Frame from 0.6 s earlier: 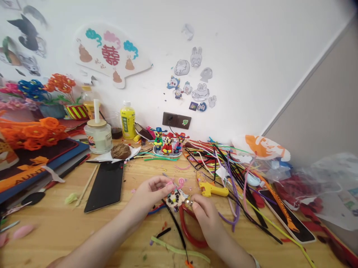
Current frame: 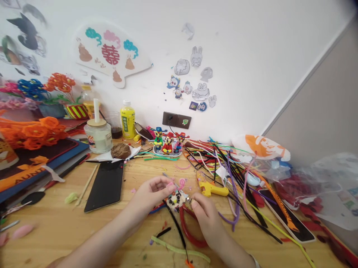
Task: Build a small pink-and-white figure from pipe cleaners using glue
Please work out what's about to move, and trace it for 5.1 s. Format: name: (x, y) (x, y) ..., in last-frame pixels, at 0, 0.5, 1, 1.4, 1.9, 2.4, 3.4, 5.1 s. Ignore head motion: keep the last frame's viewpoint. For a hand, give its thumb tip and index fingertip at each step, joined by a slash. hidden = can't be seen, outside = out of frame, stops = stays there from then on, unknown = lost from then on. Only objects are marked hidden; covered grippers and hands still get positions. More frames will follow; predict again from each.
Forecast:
small pink-and-white pipe cleaner figure: (176, 198) (176, 198) (176, 198) (177, 203) (178, 205) (177, 204) (169, 194) hidden
left hand: (178, 186)/(173, 187) (178, 186)/(174, 187) (178, 186)/(173, 187) (181, 190)/(177, 191) (183, 192)/(179, 194) (181, 191)/(177, 193) (172, 183)/(167, 184) unknown
right hand: (192, 201)/(193, 212) (192, 203)/(194, 212) (191, 206)/(192, 214) (196, 201)/(196, 208) (192, 203)/(192, 209) (195, 202)/(195, 209) (186, 201)/(190, 205) (193, 194)/(195, 197)

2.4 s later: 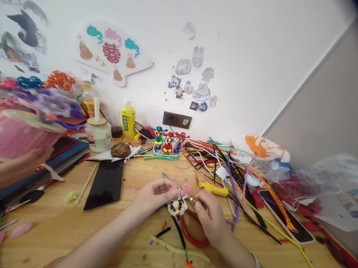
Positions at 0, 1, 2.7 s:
small pink-and-white pipe cleaner figure: (177, 204) (169, 194) hidden
left hand: (181, 191)/(178, 193) (172, 183)/(167, 184) unknown
right hand: (195, 202)/(195, 209) (186, 201)/(190, 205) (192, 194)/(194, 197)

